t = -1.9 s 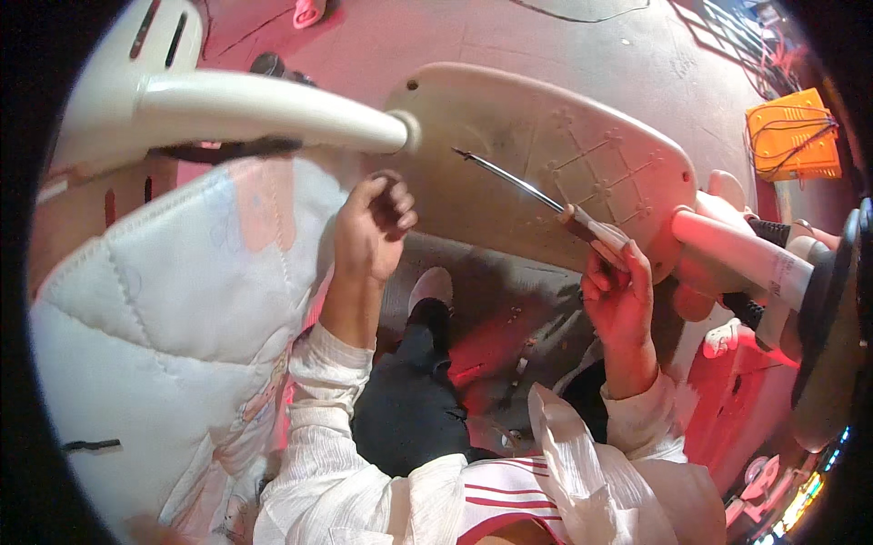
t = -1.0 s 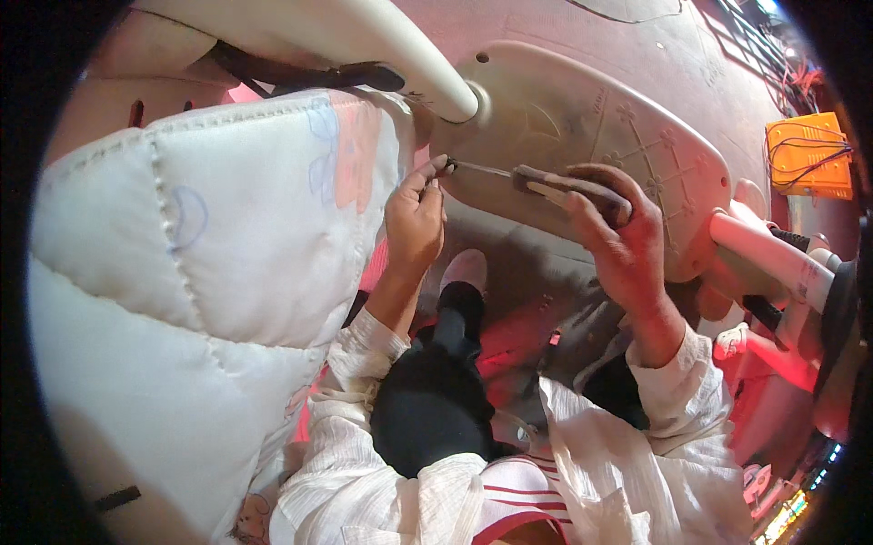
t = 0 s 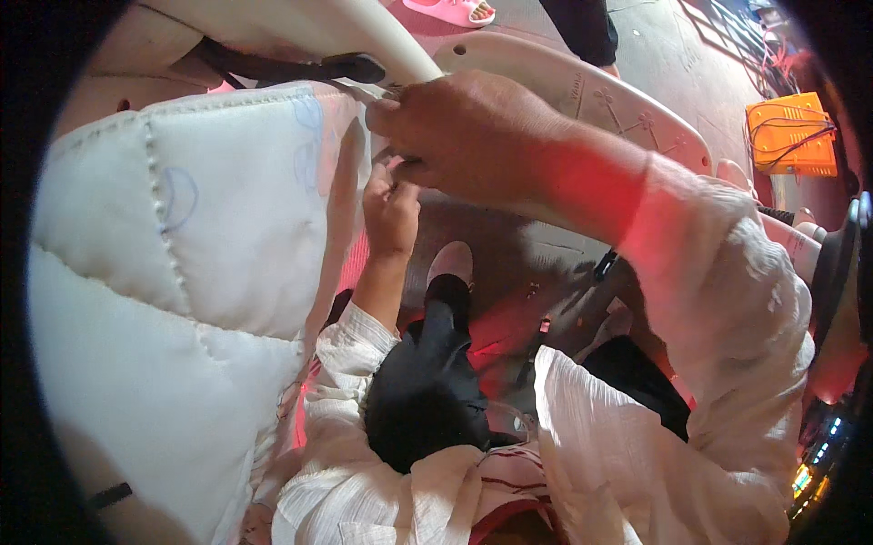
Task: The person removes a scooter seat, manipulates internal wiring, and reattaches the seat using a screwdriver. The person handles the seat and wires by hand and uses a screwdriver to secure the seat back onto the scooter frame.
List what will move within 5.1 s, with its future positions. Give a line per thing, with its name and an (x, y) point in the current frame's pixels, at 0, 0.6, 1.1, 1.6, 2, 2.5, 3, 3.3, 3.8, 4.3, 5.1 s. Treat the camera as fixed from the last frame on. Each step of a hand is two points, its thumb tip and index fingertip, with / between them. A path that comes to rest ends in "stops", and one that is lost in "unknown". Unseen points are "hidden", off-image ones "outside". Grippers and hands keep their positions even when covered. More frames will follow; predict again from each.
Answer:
long screwdriver with grey-brown handle: hidden hidden hidden hidden hidden hidden hidden (579, 157) (611, 55) outside outside
left hand: (414, 179)/(411, 172) (411, 182)/(394, 159) (429, 194)/(408, 154) (415, 182)/(405, 153) (415, 186)/(409, 157) (413, 179)/(413, 153) (416, 174)/(422, 150) (442, 179)/(453, 165) (457, 151)/(471, 141) (504, 153)/(522, 132) (513, 155)/(526, 136)
right hand: (409, 157)/(415, 128) (401, 166)/(409, 149) (417, 179)/(415, 161) (410, 170)/(411, 151) (395, 185)/(404, 169) (391, 161)/(399, 143) (351, 161)/(357, 131) (627, 157)/(647, 147) (668, 63)/(680, 57) outside outside

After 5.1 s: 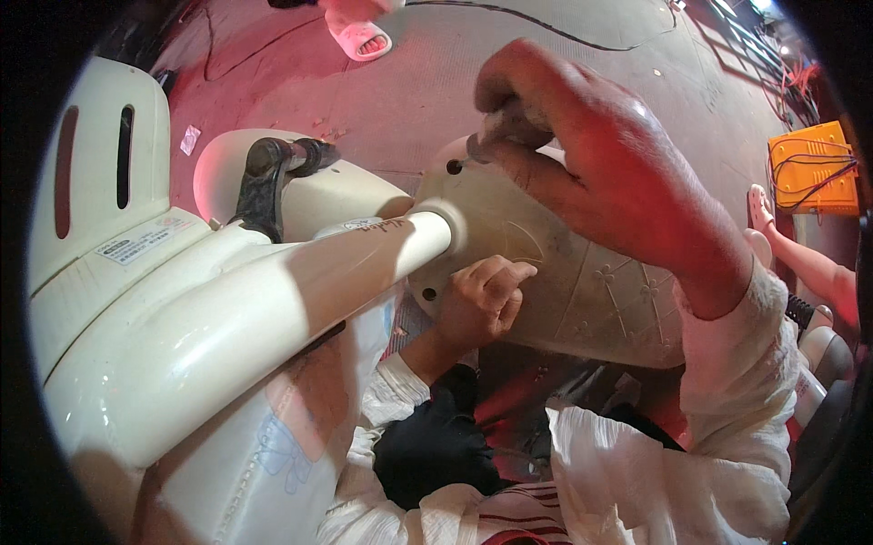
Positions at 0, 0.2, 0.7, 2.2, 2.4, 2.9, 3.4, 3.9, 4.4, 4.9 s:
long screwdriver with grey-brown handle: (491, 138) (485, 133) (505, 121) hidden hidden hidden hidden hidden hidden (433, 174)
left hand: (513, 287)/(527, 269) (511, 287)/(528, 269) (511, 287)/(528, 269) (503, 283)/(518, 267) (502, 281)/(520, 265) (505, 278)/(524, 264) (495, 281)/(511, 265) (498, 279)/(517, 264) (491, 279)/(499, 271) (492, 289)/(499, 283)
right hand: (503, 140)/(505, 103) (483, 135)/(477, 104) (508, 100)/(538, 70) (391, 162)/(394, 140) (414, 150)/(417, 100) (423, 151)/(439, 129) (391, 170)/(401, 122) (391, 172)/(379, 134) (386, 165)/(384, 126) (347, 239)/(369, 174)

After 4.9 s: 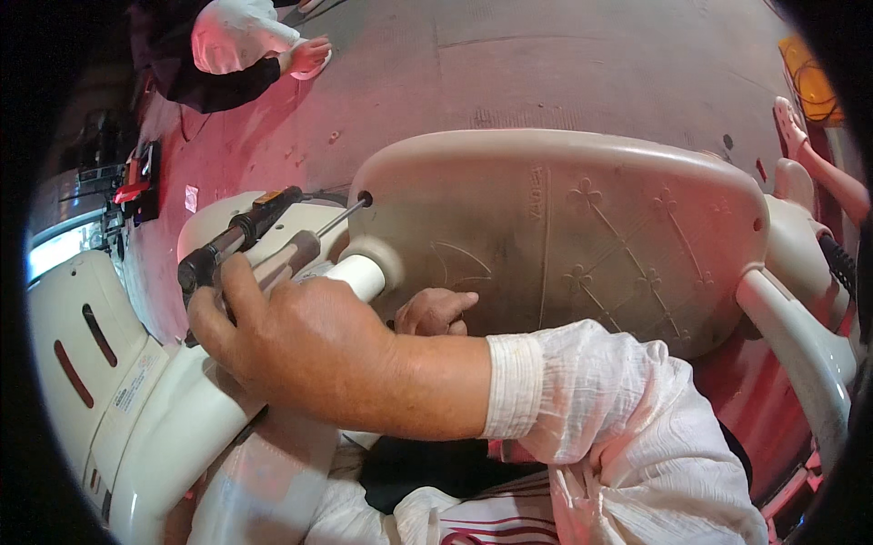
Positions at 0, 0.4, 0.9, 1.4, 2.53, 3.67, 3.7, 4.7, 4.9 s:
long screwdriver with grey-brown handle: (303, 247) (305, 229) (667, 446) (794, 423) (791, 428) (824, 300) (824, 300) (813, 309) (806, 284)
left hand: (457, 306)/(463, 298) (450, 307)/(457, 301) (452, 274)/(453, 264) (699, 244)/(705, 235) (710, 247)/(723, 240) (743, 209)/(747, 198) (743, 208)/(748, 198) (730, 217)/(740, 170) (729, 214)/(739, 170)
right hand: (242, 344)/(230, 291) (232, 343)/(218, 296) (660, 476)/(710, 464) (783, 464)/(820, 442) (785, 448)/(816, 435) (845, 318)/(859, 292) (844, 317)/(858, 292) (816, 337)/(827, 317) (818, 308)/(829, 290)

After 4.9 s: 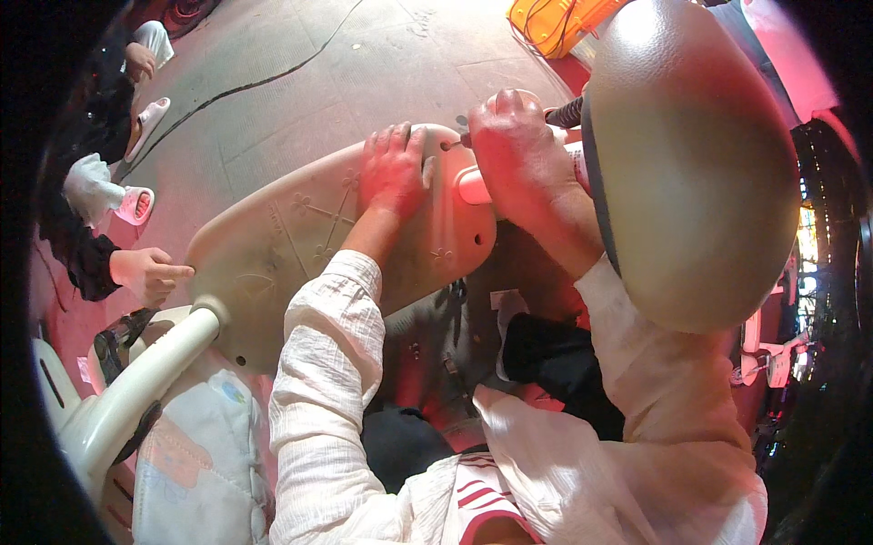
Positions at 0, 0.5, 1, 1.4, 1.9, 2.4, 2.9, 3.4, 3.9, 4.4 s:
long screwdriver with grey-brown handle: (465, 140) (462, 136) (459, 132) (447, 133) (454, 129) (461, 128) (466, 143) (446, 147) stops
left hand: (428, 159)/(419, 129) (378, 201)/(374, 178) (316, 264)/(297, 242) (314, 263)/(299, 240) (317, 261)/(300, 237) (319, 262)/(300, 237) (323, 262)/(305, 237) (315, 264)/(298, 241) (317, 263)/(301, 238) (312, 269)/(294, 245)
right hand: (494, 143)/(491, 126) (446, 127)/(465, 116) (466, 94)/(490, 95) (442, 95)/(466, 99) (446, 103)/(473, 95) (456, 94)/(480, 83) (455, 97)/(463, 88) (510, 119)/(459, 117) (491, 117)/(453, 115) (499, 111)/(462, 100)

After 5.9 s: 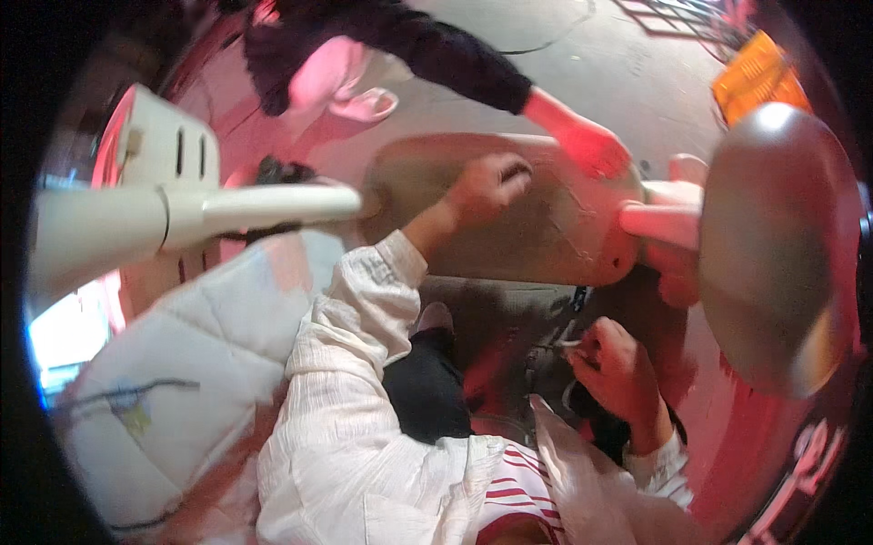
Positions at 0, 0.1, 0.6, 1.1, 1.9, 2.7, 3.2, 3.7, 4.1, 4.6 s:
long screwdriver with grey-brown handle: (573, 346) (571, 366) (571, 365) (563, 366) (559, 385) (562, 393) (565, 395) (557, 392) (561, 389) (566, 377)
left hand: (518, 175)/(517, 166) (497, 236)/(498, 223) (399, 272)/(380, 241) (396, 257)/(387, 246) (398, 249)/(390, 231) (385, 245)/(379, 223) (393, 243)/(381, 224) (394, 250)/(373, 227) (397, 255)/(375, 234) (406, 249)/(386, 238)
right hand: (577, 355)/(592, 347) (586, 373)/(600, 364) (582, 375)/(594, 362) (566, 373)/(580, 355) (564, 392)/(581, 372) (568, 402)/(581, 380) (568, 406)/(581, 384) (564, 399)/(576, 379) (568, 397)/(577, 380) (570, 381)/(585, 362)

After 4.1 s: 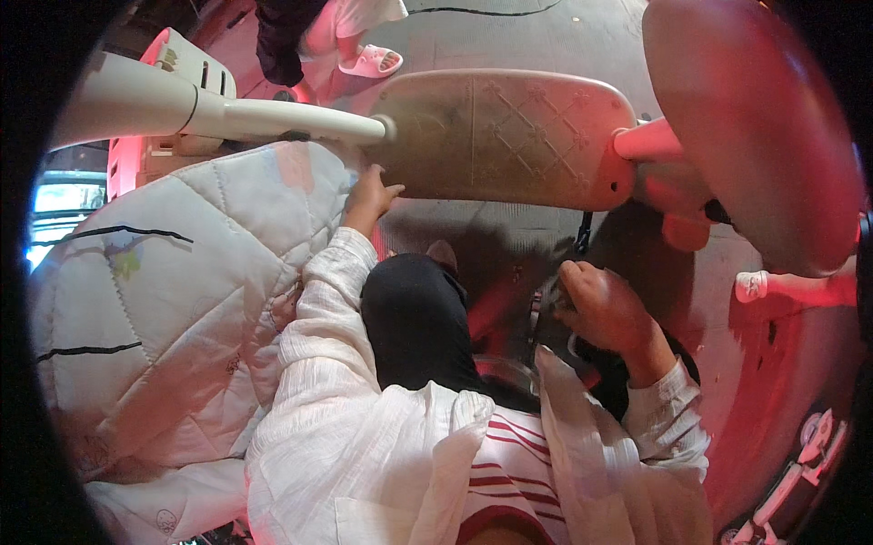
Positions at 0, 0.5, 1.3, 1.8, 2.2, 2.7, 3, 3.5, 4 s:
long screwdriver with grey-brown handle: (558, 296) (563, 284) (578, 271) (578, 274) (569, 278) (571, 277) (568, 277) (634, 404) (657, 464)
left hand: (400, 189)/(380, 171) (408, 181)/(389, 172) (413, 136)/(414, 127) (429, 108)/(420, 104) (367, 168)/(361, 163) (381, 173)/(377, 166) (378, 177)/(380, 167) (360, 183)/(364, 162) (344, 157)/(352, 130)
right hand: (566, 306)/(574, 285) (567, 289)/(581, 267) (584, 273)/(601, 257) (590, 275)/(607, 259) (582, 277)/(595, 261) (583, 281)/(595, 262) (583, 282)/(595, 262) (591, 288)/(603, 268) (638, 474)/(638, 464)

